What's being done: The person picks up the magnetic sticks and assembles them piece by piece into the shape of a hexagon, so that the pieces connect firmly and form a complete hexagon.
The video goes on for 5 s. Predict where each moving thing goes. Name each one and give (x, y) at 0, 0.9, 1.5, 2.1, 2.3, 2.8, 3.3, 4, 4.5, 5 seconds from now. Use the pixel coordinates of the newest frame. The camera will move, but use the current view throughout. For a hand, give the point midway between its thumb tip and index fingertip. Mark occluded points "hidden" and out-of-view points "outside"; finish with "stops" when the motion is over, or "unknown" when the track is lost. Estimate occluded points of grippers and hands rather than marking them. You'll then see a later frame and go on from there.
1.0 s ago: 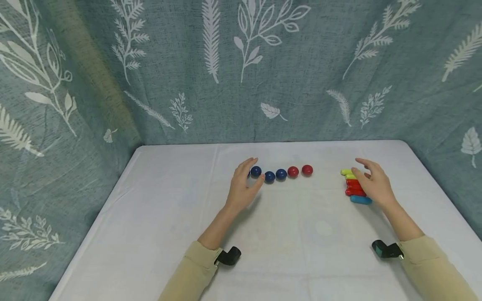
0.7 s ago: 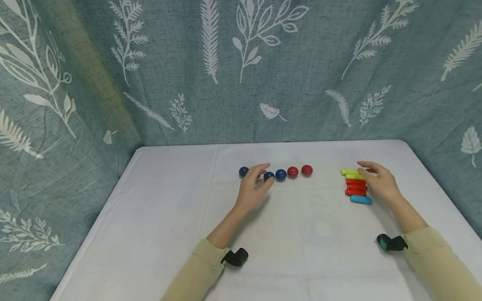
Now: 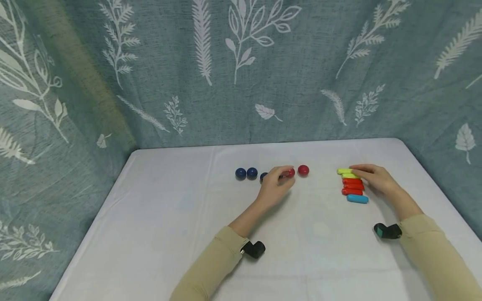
red magnetic ball: (303, 171) (305, 171) (306, 178) (304, 195) (300, 200) (285, 212) (269, 221) (249, 228) stops
yellow-green magnetic stick: (346, 171) (346, 171) (346, 171) (346, 171) (346, 171) (346, 171) (346, 171) (346, 171) (339, 171) (323, 176)
left hand: (283, 172) (299, 168) (299, 177) (296, 194) (292, 198) (279, 210) (264, 220) (244, 226) (243, 224) (243, 221)
right hand: (338, 168) (339, 169) (339, 169) (339, 169) (338, 169) (339, 169) (339, 170) (338, 169) (327, 169) (311, 175)

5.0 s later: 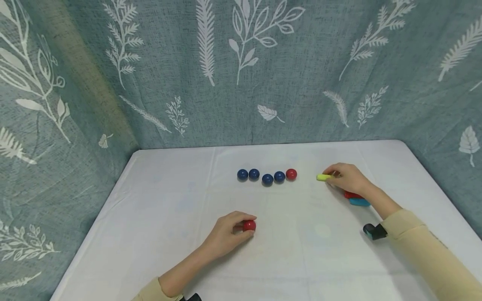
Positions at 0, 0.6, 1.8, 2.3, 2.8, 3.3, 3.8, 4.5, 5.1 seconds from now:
red magnetic ball: (291, 175) (291, 175) (291, 175) (291, 175) (291, 175) (292, 175) (286, 201) (279, 213) (279, 214)
yellow-green magnetic stick: (325, 177) (304, 193) (266, 219) stops
left hand: (245, 223) (243, 221) (245, 223) (245, 223) (245, 223) (245, 223) (246, 223) (246, 223) (262, 213)
right hand: (313, 176) (292, 193) (255, 219) (255, 217) (279, 174) (279, 174) (273, 201) (267, 212) (269, 212)

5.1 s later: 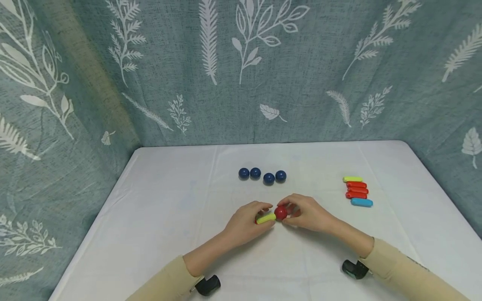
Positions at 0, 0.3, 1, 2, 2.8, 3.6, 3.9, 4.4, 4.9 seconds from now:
red magnetic ball: (280, 213) (281, 213) (274, 215) (274, 215) (274, 215) (274, 215) (269, 217) (261, 217) (261, 218)
yellow-green magnetic stick: (352, 179) (352, 179) (352, 179) (328, 181) (293, 209) (289, 211) (285, 213) (276, 215) (276, 216)
right hand: (270, 212) (276, 211) (328, 177) (311, 180) (278, 208) (275, 210) (275, 211) (271, 196) (269, 174)

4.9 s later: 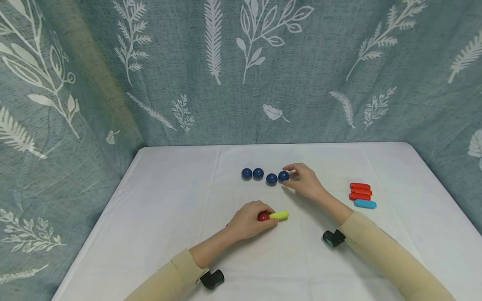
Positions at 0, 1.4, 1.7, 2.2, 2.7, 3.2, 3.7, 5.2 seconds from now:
red magnetic ball: hidden hidden (225, 227) (226, 229) (215, 230) stops
yellow-green magnetic stick: hidden hidden hidden (238, 223) (225, 225) stops
yellow-green magnetic stick: (279, 216) (273, 213) (273, 214) (276, 213) (265, 216) stops
dark blue magnetic ball: (283, 176) (288, 208) (287, 210) (288, 209) (278, 213) stops
red magnetic stick: (360, 186) (360, 186) (360, 186) (360, 186) (360, 184) (347, 183) (323, 193) (294, 210)
left hand: (266, 216) (260, 214) (266, 212) (280, 206) (270, 210) stops
right hand: (272, 175) (275, 207) (275, 207) (287, 202) (336, 180) (328, 182) (304, 192) (283, 210)

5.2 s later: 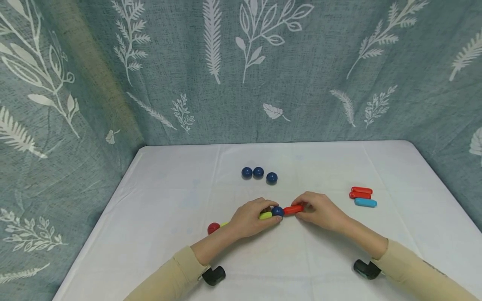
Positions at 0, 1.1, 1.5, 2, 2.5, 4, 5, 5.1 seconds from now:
red magnetic ball: (214, 229) (200, 232) (201, 232) (194, 232) (193, 233) (187, 231) stops
red magnetic ball: hidden (231, 221) (230, 220) (224, 220) (223, 220) (220, 222) stops
yellow-green magnetic stick: (224, 224) (216, 227) (216, 227) (211, 227) (209, 227) (204, 227) stops
yellow-green magnetic stick: (264, 216) hidden hidden hidden hidden (232, 219) stops
dark blue magnetic ball: (277, 212) (265, 215) (265, 214) (259, 214) (257, 213) hidden hidden hidden
dark blue magnetic ball: (272, 178) (272, 178) (273, 182) (288, 199) (288, 207) (284, 210) stops
red magnetic stick: (293, 209) (281, 213) (281, 213) (274, 211) (273, 210) (271, 212) stops
red magnetic stick: (362, 190) (362, 190) (362, 190) (362, 190) (362, 190) (358, 188) (301, 205) (299, 206)
left hand: (269, 210) (267, 213) (267, 213) (261, 212) (259, 211) (274, 209) stops
right hand: (283, 209) (265, 179) (262, 181) (275, 199) (275, 207) (335, 185) (285, 205) (283, 206)

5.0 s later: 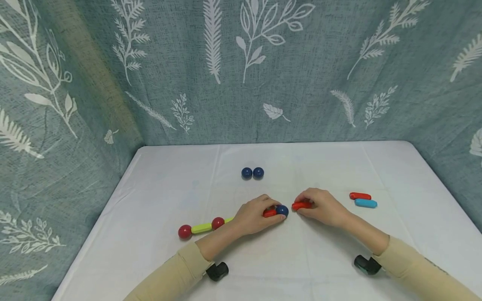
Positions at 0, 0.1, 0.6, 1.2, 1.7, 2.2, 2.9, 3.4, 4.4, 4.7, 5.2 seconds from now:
red magnetic ball: (185, 232) (184, 232) (184, 232) (171, 234) (171, 235) (171, 234) (171, 234) (173, 234) (235, 237) (240, 249) (253, 254)
red magnetic ball: (218, 223) (218, 223) (218, 224) (204, 226) (204, 226) (205, 226) (205, 226) (206, 222) (229, 205) (233, 213) (232, 213)
yellow-green magnetic stick: (202, 228) (202, 228) (202, 229) (188, 231) (187, 231) (188, 230) (188, 230) (190, 229) (232, 219) (249, 233) (256, 235)
yellow-green magnetic stick: (229, 220) (229, 220) (229, 220) (221, 223) (221, 224) (221, 224) (220, 222) (228, 214) (243, 198) stops
dark blue magnetic ball: hidden hidden hidden (234, 217) (234, 217) (234, 217) (233, 216) (241, 207) (256, 191) (251, 190) (250, 190)
dark blue magnetic ball: (282, 212) (282, 212) (282, 211) (268, 212) (269, 212) (269, 213) (268, 208) (270, 208) (284, 186) (280, 186) (278, 185)
dark blue magnetic ball: (258, 173) (258, 173) (258, 173) (258, 173) (258, 173) (281, 188) (299, 204) (300, 202) (312, 190) (307, 189) (307, 190)
red magnetic stick: (270, 213) (270, 213) (270, 214) hidden hidden hidden hidden (255, 211) (270, 189) (265, 188) (264, 188)
red magnetic stick: (302, 206) (300, 207) (298, 208) (283, 211) (285, 212) (285, 212) (284, 208) (285, 205) (299, 189) (295, 189) (293, 189)
left hand: (272, 210) (272, 210) (273, 210) (270, 212) (269, 212) (269, 213) (269, 208) (252, 208) (223, 223) (239, 230) (243, 236)
right hand: (285, 205) (284, 207) (282, 208) (273, 199) (248, 173) (266, 188) (284, 204) (277, 204) (289, 190) (285, 190) (284, 190)

